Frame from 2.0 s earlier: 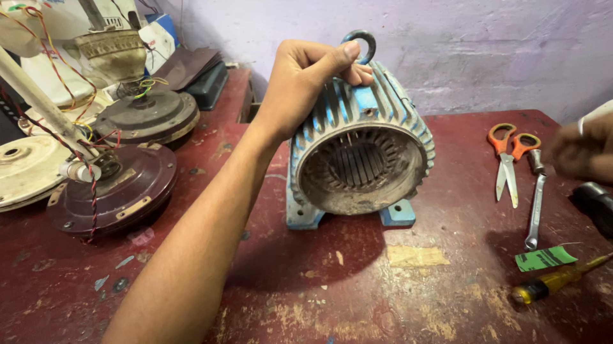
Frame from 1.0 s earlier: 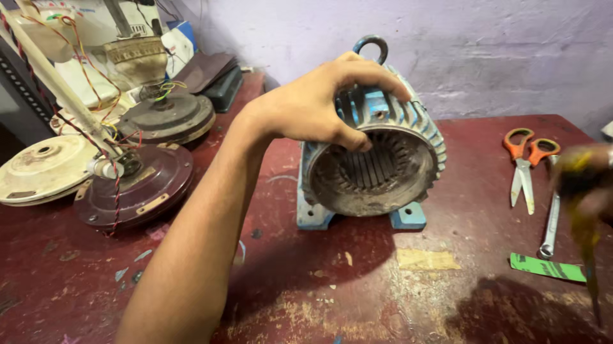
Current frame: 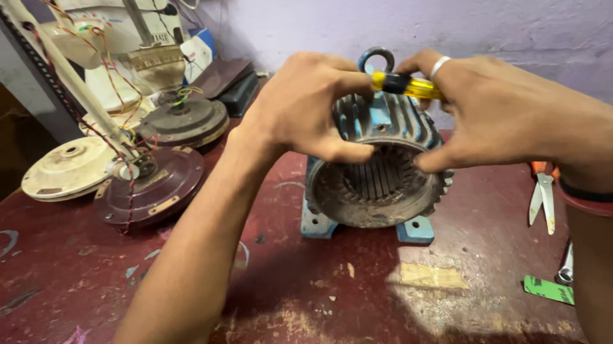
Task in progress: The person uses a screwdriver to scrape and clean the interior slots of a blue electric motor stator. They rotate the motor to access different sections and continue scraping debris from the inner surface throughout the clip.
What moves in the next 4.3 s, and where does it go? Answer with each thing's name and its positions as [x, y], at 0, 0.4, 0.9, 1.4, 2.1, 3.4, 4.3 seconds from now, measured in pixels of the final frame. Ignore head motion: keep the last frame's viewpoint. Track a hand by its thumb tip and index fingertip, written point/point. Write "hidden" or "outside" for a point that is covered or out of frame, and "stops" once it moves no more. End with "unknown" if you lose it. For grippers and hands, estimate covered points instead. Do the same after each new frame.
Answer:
blue electric motor stator housing: [376, 167] [376, 159] [373, 124] [375, 117] [375, 113] stops
yellow screwdriver with black tape: [426, 90] [419, 85] [422, 48] [423, 33] [517, 41] [456, 78] [392, 125]
left hand: [365, 148]/[373, 90] [362, 136]/[355, 92] [370, 73]/[370, 54] [355, 74]/[364, 39] [355, 59]/[362, 40] [358, 50]/[367, 36] [358, 43]/[365, 39]
right hand: [431, 161]/[417, 75] [413, 141]/[390, 74] [407, 76]/[391, 51] [404, 67]/[396, 44] [551, 17]/[527, 29] [421, 73]/[421, 58] [371, 126]/[364, 112]

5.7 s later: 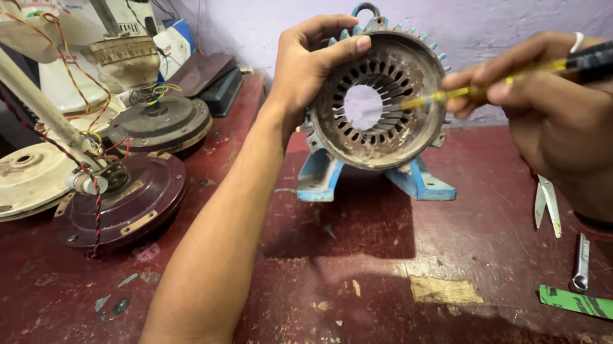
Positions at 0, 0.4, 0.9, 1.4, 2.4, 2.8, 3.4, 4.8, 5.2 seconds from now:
yellow screwdriver with black tape: [508, 83] [504, 91] [517, 103] [523, 101] [539, 89] [413, 126] [419, 118] [519, 79] [476, 118]
right hand: [497, 89]/[486, 94] [513, 78]/[497, 77] [506, 112]/[486, 108] [544, 92]/[525, 91] [517, 63]/[499, 62] [380, 142]/[411, 130] [395, 140]/[425, 154] [446, 98]/[443, 109] [441, 115]/[441, 110]

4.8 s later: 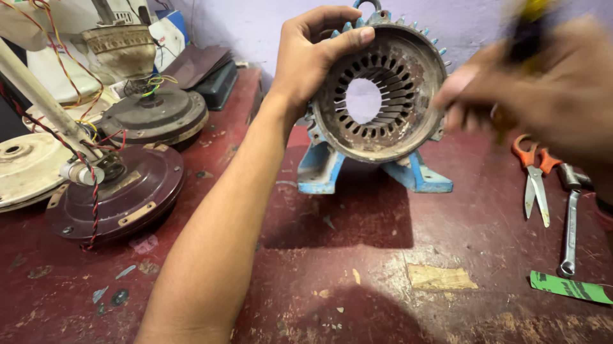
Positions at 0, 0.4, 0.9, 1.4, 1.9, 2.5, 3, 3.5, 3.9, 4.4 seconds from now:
yellow screwdriver with black tape: [517, 72] [479, 107] [494, 138] [546, 93] [518, 146] [527, 132] [498, 151] [514, 93] [511, 98] [504, 112]
right hand: [446, 90]/[442, 101] [445, 104]/[444, 99] [427, 142]/[423, 128] [500, 99]/[501, 102] [463, 127]/[467, 141] [462, 123]/[463, 137] [449, 138]/[449, 144] [490, 95]/[481, 106] [485, 99]/[479, 111] [489, 135]/[480, 125]

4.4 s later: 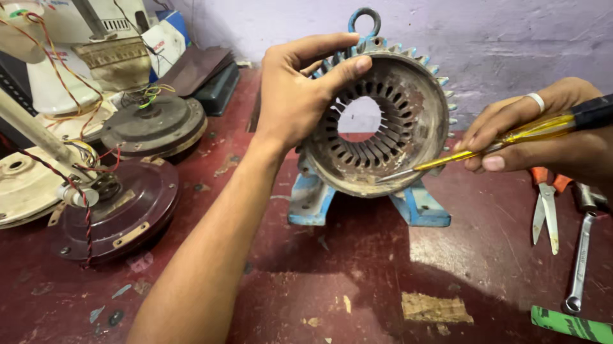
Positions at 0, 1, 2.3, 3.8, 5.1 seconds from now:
yellow screwdriver with black tape: [512, 138] [512, 125] [503, 133] [510, 138] [515, 132]
right hand: [495, 161]/[486, 150] [490, 142]/[478, 137] [483, 151]/[471, 144] [486, 160]/[483, 152] [493, 151]/[488, 144]

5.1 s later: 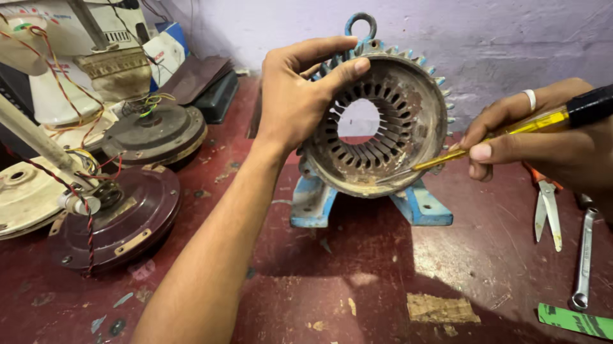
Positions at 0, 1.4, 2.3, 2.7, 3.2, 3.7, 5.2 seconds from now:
yellow screwdriver with black tape: [512, 133] [510, 127] [519, 128] [515, 136] [491, 146] [523, 138] [525, 139]
right hand: [492, 152]/[485, 145] [476, 140]/[468, 137] [488, 149]/[484, 143] [494, 142]/[477, 145] [450, 157]/[433, 158] [481, 155]/[467, 153] [502, 152]/[466, 153]

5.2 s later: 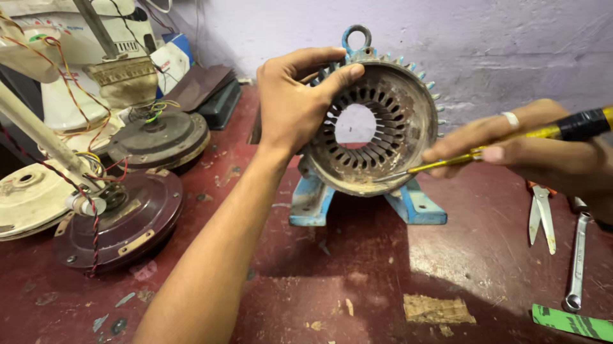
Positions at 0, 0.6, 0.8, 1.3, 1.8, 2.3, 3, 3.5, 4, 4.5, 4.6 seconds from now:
yellow screwdriver with black tape: [512, 143] [521, 149] [539, 144] [512, 154] [508, 149] [499, 146] [504, 144] [494, 141] [499, 147] [495, 149] [488, 151]
right hand: [491, 156]/[458, 157] [501, 167]/[487, 167] [525, 151]/[514, 148] [479, 166]/[473, 162] [479, 166]/[468, 164] [477, 166]/[470, 160] [477, 159]/[467, 154] [476, 157]/[458, 151] [455, 163]/[442, 157] [455, 170]/[447, 162] [449, 169]/[440, 164]

